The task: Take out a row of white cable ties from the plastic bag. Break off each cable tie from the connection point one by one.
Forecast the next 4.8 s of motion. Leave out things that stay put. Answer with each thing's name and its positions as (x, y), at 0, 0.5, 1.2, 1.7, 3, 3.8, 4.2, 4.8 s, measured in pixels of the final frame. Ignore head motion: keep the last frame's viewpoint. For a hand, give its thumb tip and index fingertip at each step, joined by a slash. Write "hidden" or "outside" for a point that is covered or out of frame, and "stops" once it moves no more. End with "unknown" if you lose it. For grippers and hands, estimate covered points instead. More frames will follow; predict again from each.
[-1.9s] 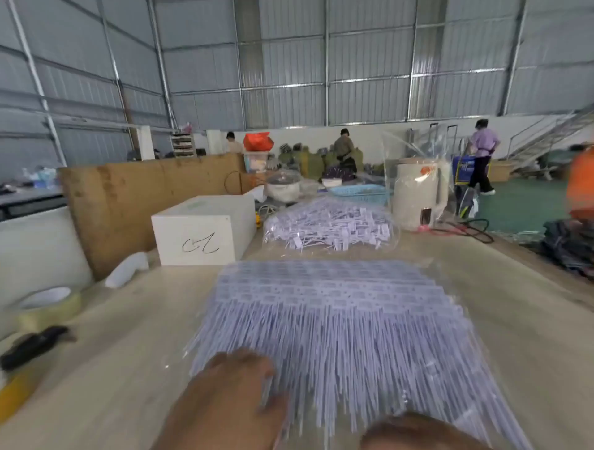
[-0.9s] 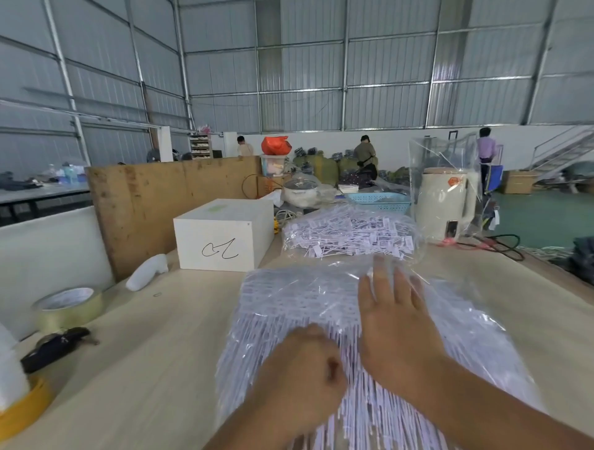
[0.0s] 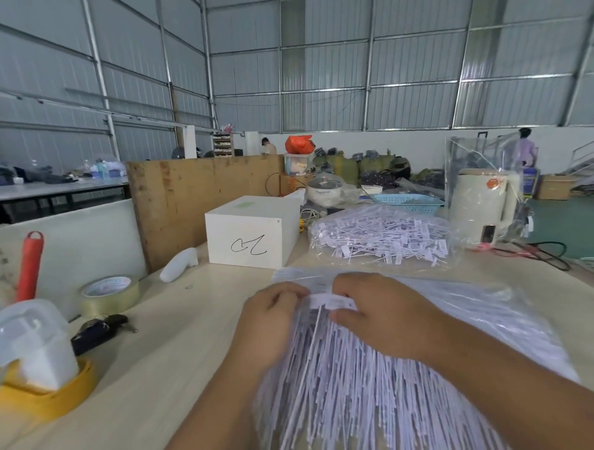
clear plastic bag of cable tie rows: (408, 357) (416, 354) (440, 383) stops
set of white cable ties: (339, 304) (352, 231) (419, 284) (385, 272) (441, 345) (442, 354) (445, 359) (435, 353)
left hand: (293, 297)/(313, 299) (312, 297)/(314, 323) (343, 283)/(337, 293) (282, 258)/(282, 267) (419, 330)/(418, 336) (416, 313)/(426, 340) (445, 348)/(441, 355) (435, 347)/(450, 349)
right hand: (326, 309)/(339, 307) (364, 244)/(353, 224) (442, 297)/(494, 300) (449, 236)/(482, 254) (409, 343)/(403, 350) (433, 363)/(430, 356) (434, 369)/(437, 354) (437, 348)/(446, 382)

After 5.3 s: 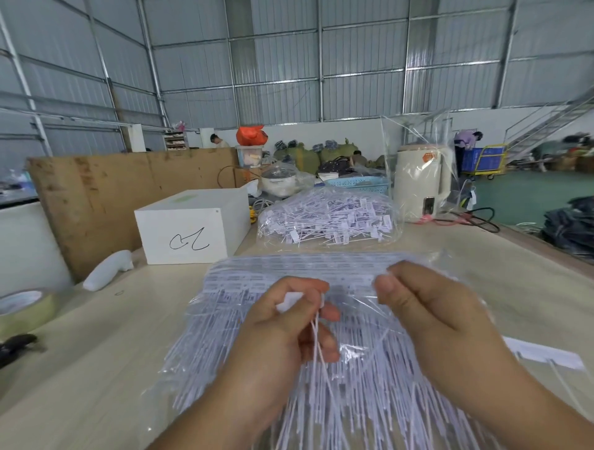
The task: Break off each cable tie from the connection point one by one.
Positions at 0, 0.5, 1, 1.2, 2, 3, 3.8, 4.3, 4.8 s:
set of white cable ties: (314, 311) (351, 325) (349, 324) (344, 319) (337, 305) (321, 325) (331, 327) stops
left hand: (323, 297)/(335, 295) (336, 308)/(351, 320) (339, 311)/(357, 316) (337, 314)/(340, 310) (337, 303)/(339, 297) (331, 323)/(328, 304) (342, 348)/(344, 326) (342, 346)/(357, 315) (340, 318)/(353, 317)
right hand: (380, 274)/(388, 307) (336, 342)/(356, 311) (341, 340)/(336, 278) (343, 327)/(336, 313) (344, 299)/(357, 339) (347, 341)/(367, 349) (347, 341)/(376, 361) (348, 338)/(368, 366) (345, 328)/(349, 358)

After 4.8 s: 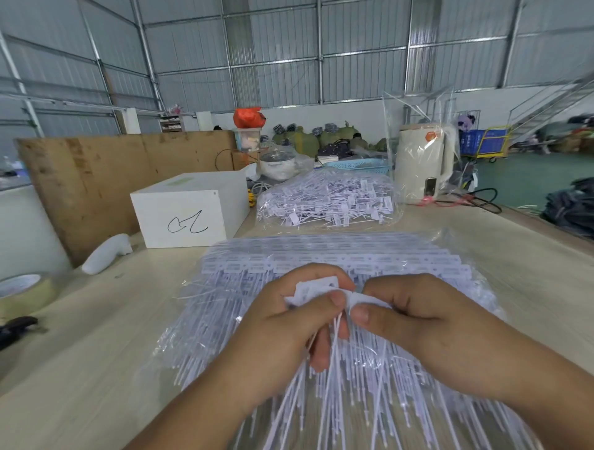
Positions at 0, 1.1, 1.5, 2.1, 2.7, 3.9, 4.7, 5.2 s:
set of white cable ties: (332, 302) (332, 306) (321, 296) (336, 303) (322, 297) (326, 300) (312, 293) (329, 306)
left hand: (342, 293)/(355, 292) (356, 303)/(367, 288) (348, 289)/(346, 267) (344, 284)/(369, 273) (334, 290)/(348, 272) (361, 307)/(350, 278) (322, 266)/(328, 266) (345, 293)/(352, 283)
right hand: (347, 303)/(351, 333) (336, 338)/(330, 263) (343, 299)/(339, 324) (342, 311)/(329, 243) (355, 309)/(360, 316) (333, 326)/(352, 322) (330, 285)/(347, 318) (332, 320)/(330, 262)

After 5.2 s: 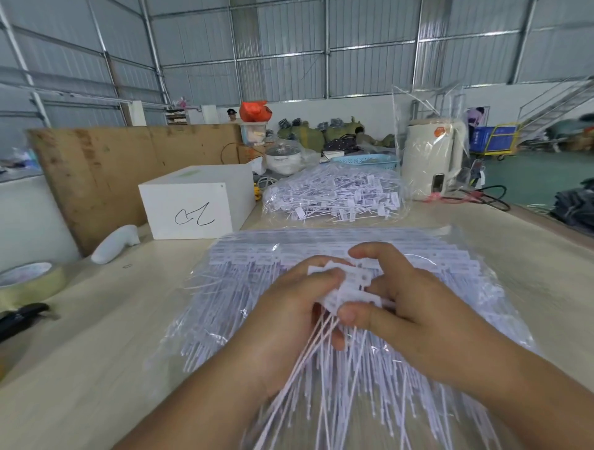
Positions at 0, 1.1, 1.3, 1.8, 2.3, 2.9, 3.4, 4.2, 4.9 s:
set of white cable ties: (339, 297) (290, 283) (337, 292) (334, 294) (324, 297) (277, 277) (329, 293) (321, 289) (334, 295)
left hand: (355, 284)/(361, 275) (306, 251)/(308, 241) (355, 267)/(362, 264) (364, 291)/(373, 281) (362, 301)/(360, 274) (300, 251)/(291, 236) (375, 285)/(358, 266) (355, 277)/(341, 259) (342, 258)/(352, 259)
right hand: (342, 311)/(340, 253) (362, 256)/(391, 292) (350, 292)/(341, 249) (340, 304)/(343, 325) (349, 303)/(342, 324) (381, 236)/(402, 283) (330, 305)/(351, 290) (342, 279)/(353, 326) (340, 277)/(356, 268)

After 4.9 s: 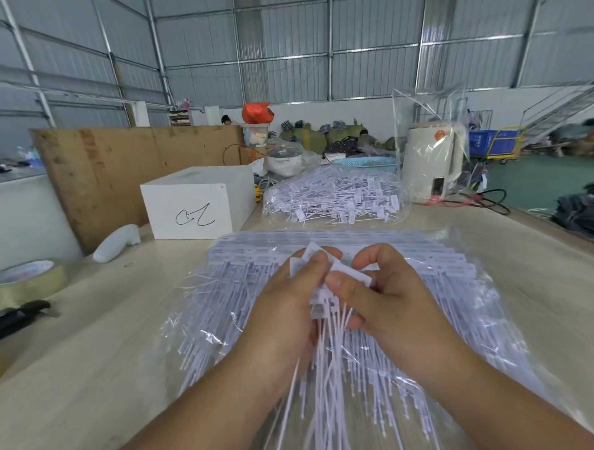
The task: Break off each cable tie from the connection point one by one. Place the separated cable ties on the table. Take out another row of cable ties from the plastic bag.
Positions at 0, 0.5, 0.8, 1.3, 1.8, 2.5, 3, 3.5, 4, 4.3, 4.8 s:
clear plastic bag of cable tie rows: (343, 317) (343, 317) (343, 317) (343, 317) (343, 317) (332, 314) (350, 302) (348, 309) (342, 305) (335, 310) (333, 317)
set of white cable ties: (327, 297) (299, 278) (302, 271) (305, 268) (241, 227) (172, 268) (160, 303) stops
set of white cable ties: hidden hidden hidden hidden hidden hidden hidden (288, 276) (270, 261) (289, 275) (315, 255)
left hand: (337, 260)/(347, 261) (309, 245)/(296, 231) (310, 240)/(294, 216) (310, 237)/(293, 207) (264, 233)/(278, 251) (188, 276)/(181, 275) (364, 333)/(358, 336) (248, 271)/(250, 258) (264, 268)/(256, 266) (288, 275)/(267, 284) (262, 220)/(251, 236)
right hand: (334, 279)/(351, 271) (287, 314)/(294, 288) (273, 332)/(270, 347) (290, 367)/(300, 372) (291, 342)/(295, 332) (382, 280)/(380, 294) (376, 271)/(385, 214) (299, 347)/(280, 327) (296, 335)/(307, 262) (317, 303)/(317, 239) (350, 269)/(357, 260)

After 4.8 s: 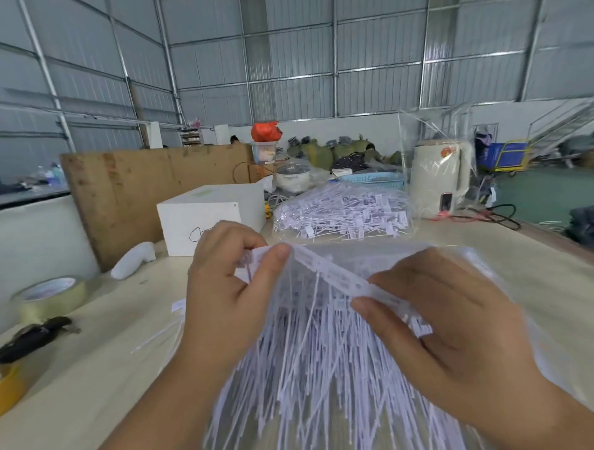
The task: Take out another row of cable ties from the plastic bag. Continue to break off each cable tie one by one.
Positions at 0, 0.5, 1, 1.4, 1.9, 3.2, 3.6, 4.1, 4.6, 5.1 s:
set of white cable ties: (329, 276) (322, 270) (326, 274) (306, 290) (321, 270) (377, 341) (371, 312) (374, 320) (372, 321) (371, 298)
left hand: (279, 243)/(268, 257) (237, 230)/(250, 250) (268, 255)/(252, 285) (213, 251)/(194, 267) (236, 246)/(216, 281) (351, 336)/(342, 350) (344, 289)/(342, 316) (337, 277)/(347, 332) (337, 293)/(352, 308) (363, 302)/(362, 288)
right hand: (363, 291)/(370, 281) (368, 303)/(374, 293) (393, 275)/(381, 264) (359, 300)/(359, 278) (399, 282)/(407, 266) (339, 372)/(373, 375) (346, 307)/(352, 328) (347, 328)/(370, 306) (349, 330)/(366, 351) (350, 289)/(357, 332)

